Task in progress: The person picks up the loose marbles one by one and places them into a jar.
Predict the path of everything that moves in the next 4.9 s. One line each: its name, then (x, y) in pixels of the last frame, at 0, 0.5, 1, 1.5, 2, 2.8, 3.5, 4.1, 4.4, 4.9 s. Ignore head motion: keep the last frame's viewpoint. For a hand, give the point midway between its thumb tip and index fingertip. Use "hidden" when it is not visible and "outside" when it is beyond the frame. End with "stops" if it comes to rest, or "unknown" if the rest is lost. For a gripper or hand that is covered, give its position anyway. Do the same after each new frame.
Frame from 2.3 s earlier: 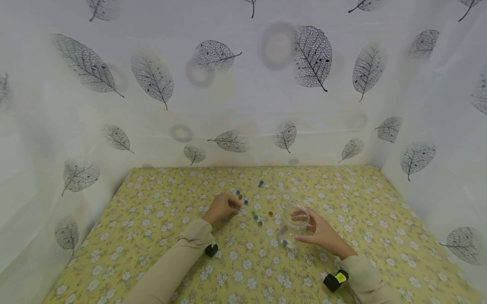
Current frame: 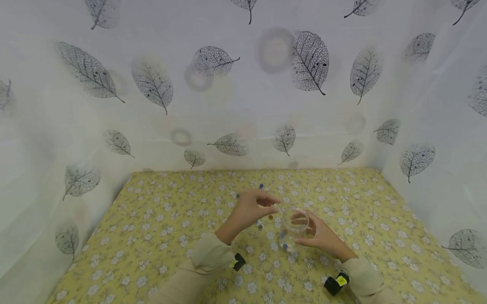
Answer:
clear whitish marble: (278, 206) (287, 210) (293, 212) hidden hidden hidden hidden hidden hidden hidden
left hand: (280, 207) (289, 212) (294, 213) (290, 211) (275, 208) (259, 205) (257, 210) (256, 213) (257, 217) (255, 220)

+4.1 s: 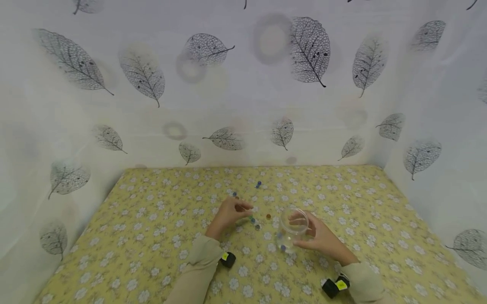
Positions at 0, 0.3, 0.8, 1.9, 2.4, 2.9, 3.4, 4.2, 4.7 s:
green marble: (251, 216) (251, 216) (250, 217) (251, 202) (272, 205) (288, 215) (285, 228) (281, 248) (281, 248)
left hand: (252, 212) (253, 216) (251, 219) (253, 203) (275, 206) (291, 217) (293, 218) (280, 212) (263, 201)

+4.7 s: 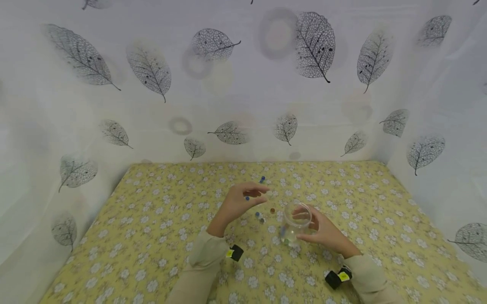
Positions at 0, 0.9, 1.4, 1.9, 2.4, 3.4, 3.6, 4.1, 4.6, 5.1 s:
light blue marble: (257, 215) (257, 215) (257, 215) (258, 215) (259, 216) (260, 216) (258, 210) (274, 200) (282, 202) (288, 202)
left hand: (268, 195) (257, 210) (259, 214) (259, 217) (260, 217) (260, 216) (259, 211) (277, 201) (285, 204) (290, 204)

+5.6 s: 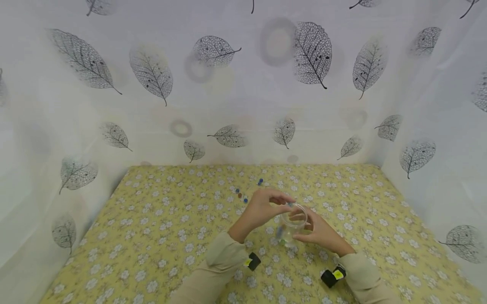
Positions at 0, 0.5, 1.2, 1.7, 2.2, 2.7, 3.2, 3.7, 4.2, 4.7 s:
gray-green marble: (260, 222) (260, 222) (260, 222) (260, 222) (260, 222) (260, 222) (261, 223) (262, 219) (263, 215) (269, 197)
left hand: (294, 206) (294, 205) (273, 201) (265, 217) (263, 224) (262, 225) (263, 226) (263, 226) (264, 216) (268, 197)

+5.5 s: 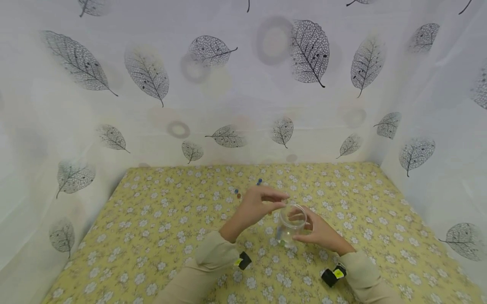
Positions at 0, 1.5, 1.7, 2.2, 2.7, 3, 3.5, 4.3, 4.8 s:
left hand: (288, 201) (287, 203) (280, 201) (258, 195) (247, 193) (246, 196) (248, 201) (247, 208) (248, 205)

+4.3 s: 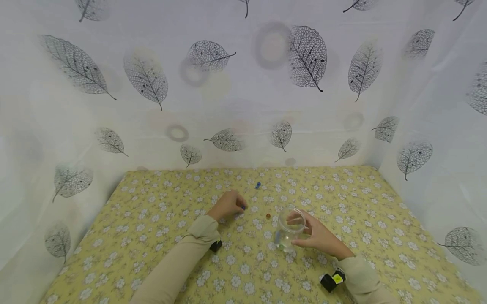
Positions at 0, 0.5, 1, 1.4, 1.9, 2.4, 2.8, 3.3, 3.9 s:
dark blue marble: (244, 210) (245, 209) (252, 202) (261, 202) (275, 204) (285, 209) (287, 210) hidden hidden
left hand: (245, 211) (246, 209) (255, 204) (264, 204) (279, 206) (289, 211) (291, 212) (292, 211) (279, 207)

